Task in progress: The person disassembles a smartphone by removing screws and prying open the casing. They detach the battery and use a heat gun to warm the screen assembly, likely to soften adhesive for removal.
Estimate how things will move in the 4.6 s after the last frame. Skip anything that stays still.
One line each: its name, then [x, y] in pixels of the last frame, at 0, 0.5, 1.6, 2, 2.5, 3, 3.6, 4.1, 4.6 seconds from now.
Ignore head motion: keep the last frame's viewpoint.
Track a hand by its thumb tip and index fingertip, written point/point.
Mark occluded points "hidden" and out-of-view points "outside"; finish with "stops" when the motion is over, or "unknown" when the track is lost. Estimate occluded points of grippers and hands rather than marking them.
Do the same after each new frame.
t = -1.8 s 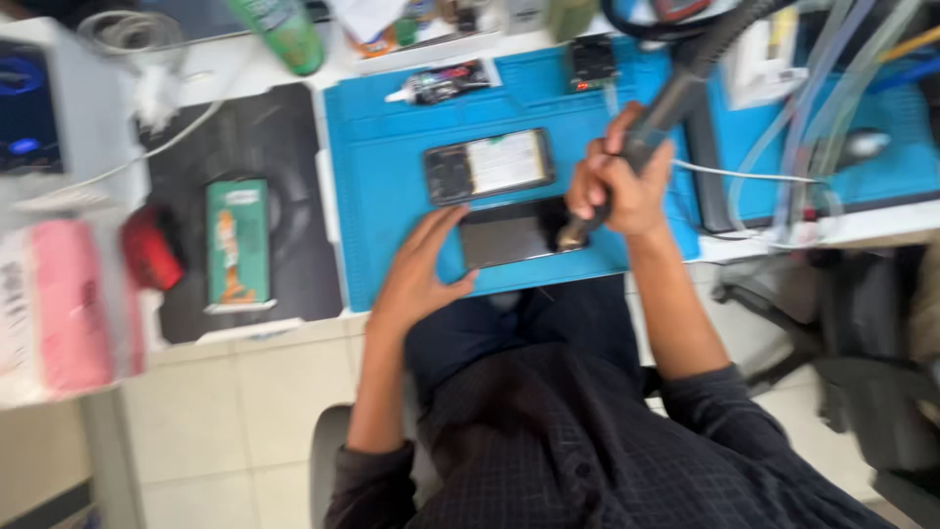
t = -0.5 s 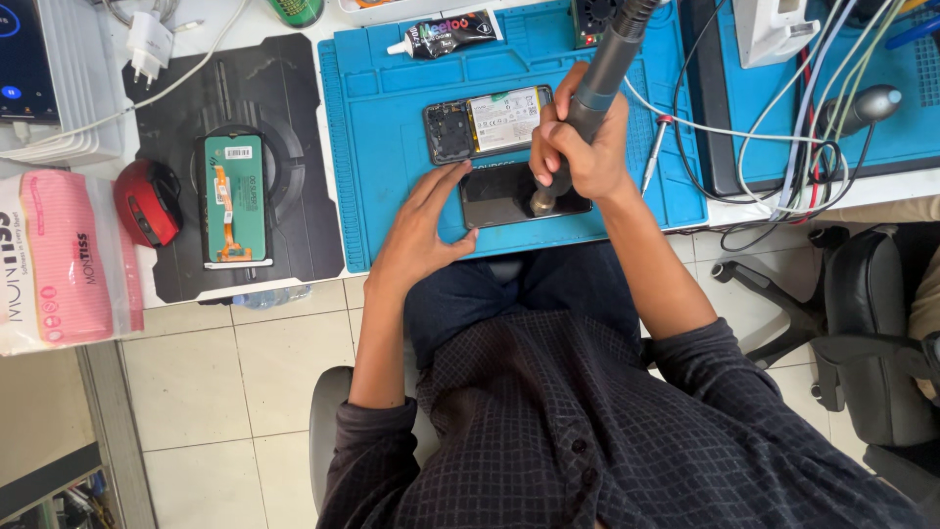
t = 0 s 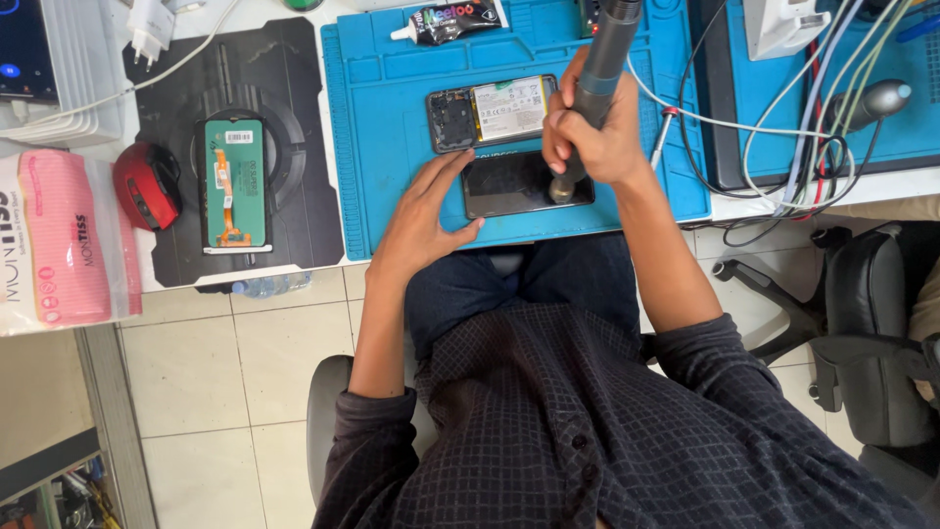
hot air gun with hose: [595, 91] [524, 98] [549, 104] [616, 98] [639, 95] [654, 47] [656, 44] [578, 47] [525, 50]
right hand: [559, 113]/[572, 98] [489, 107]/[504, 94] [514, 120]/[527, 108] [581, 111]/[594, 99] [602, 110]/[615, 99] [619, 53]/[630, 57] [625, 31]/[627, 42] [546, 39]/[556, 41] [489, 47]/[503, 49]

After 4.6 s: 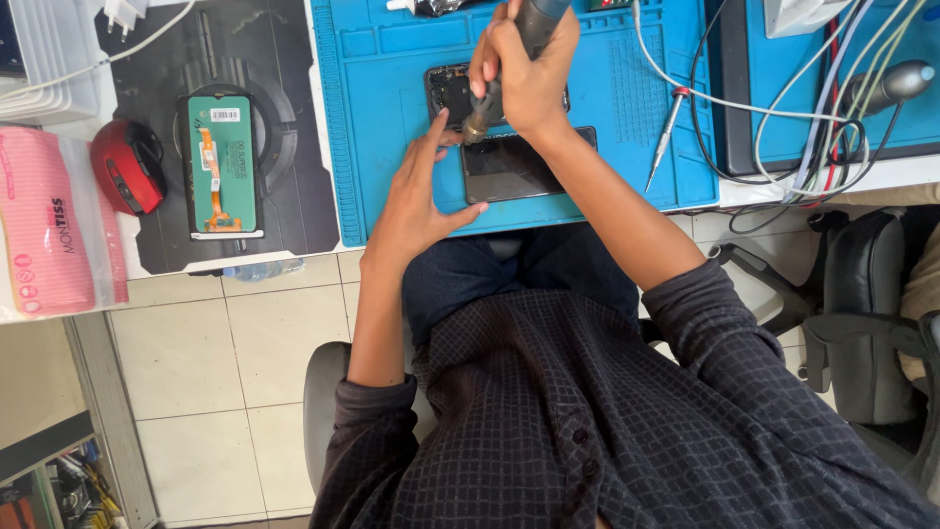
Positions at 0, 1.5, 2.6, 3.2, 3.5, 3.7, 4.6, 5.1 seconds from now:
hot air gun with hose: [536, 22] [520, 58] [560, 70] [572, 84] [574, 87] [571, 90] [683, 69] [707, 58]
left hand: [487, 208]/[445, 106] [485, 214]/[458, 123] [485, 212]/[464, 125] stops
right hand: [496, 18]/[511, 21] [483, 74]/[497, 63] [520, 77]/[539, 66] [523, 89]/[544, 80] [525, 90]/[547, 82] [527, 91]/[550, 81] [633, 72]/[658, 60] [658, 62]/[680, 53]

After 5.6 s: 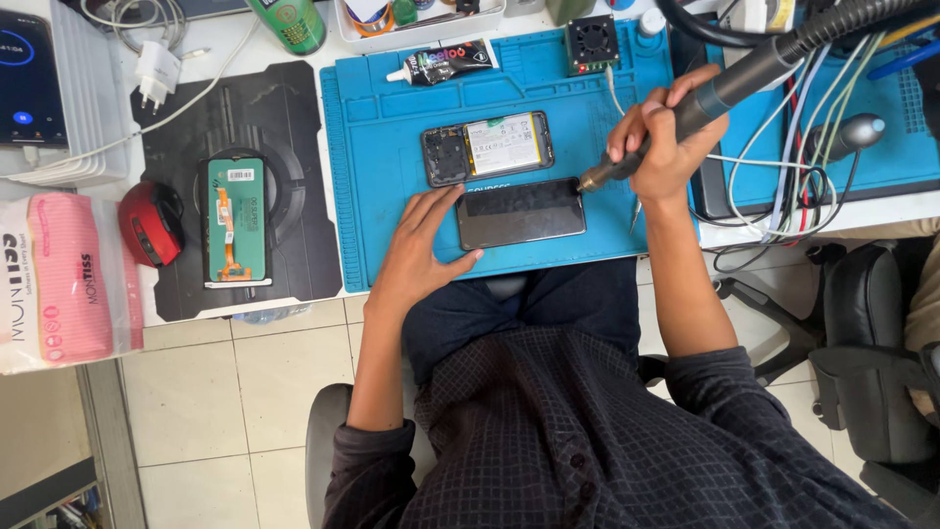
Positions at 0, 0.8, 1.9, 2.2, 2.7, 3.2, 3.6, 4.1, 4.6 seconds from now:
hot air gun with hose: [698, 109] [588, 124] [514, 130] [505, 142] [523, 142] [563, 138] [629, 109] [631, 103] [625, 94]
left hand: [480, 255]/[460, 185] [481, 255]/[462, 186] [484, 258]/[438, 166] [485, 258]/[442, 168] [483, 256]/[443, 168] [481, 256]/[445, 167] [479, 255]/[445, 167] [480, 256]/[449, 171] [480, 256]/[451, 172]
right hand: [654, 104]/[676, 99] [546, 119]/[566, 113] [476, 134]/[491, 126] [471, 148]/[485, 138] [483, 145]/[498, 138] [531, 154]/[543, 142] [594, 123]/[607, 113] [593, 105]/[610, 97] [589, 94]/[604, 85]

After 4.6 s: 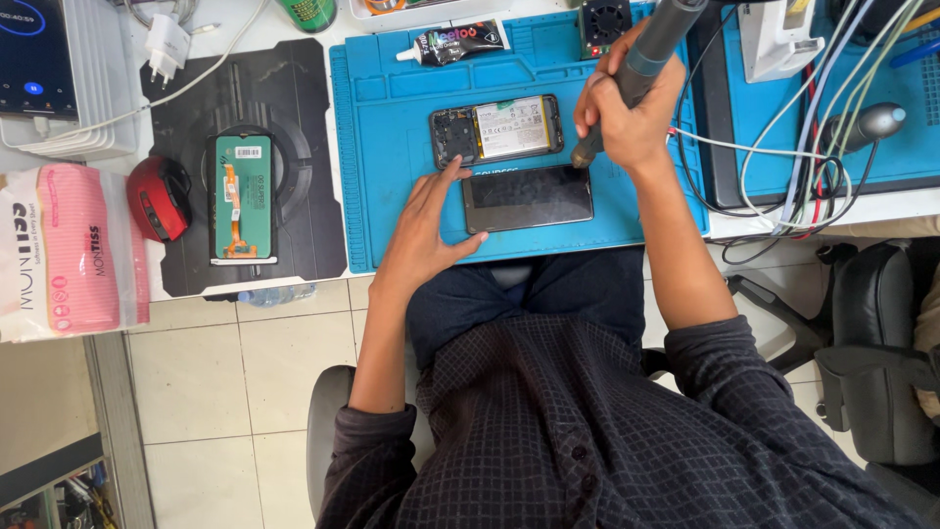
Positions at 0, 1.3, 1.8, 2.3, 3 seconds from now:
hot air gun with hose: [637, 73] [519, 104] [537, 111] [546, 135] [685, 41]
right hand: [600, 74]/[616, 64] [482, 100]/[500, 91] [495, 115]/[513, 107] [506, 146]/[523, 135] [653, 37]/[653, 36]

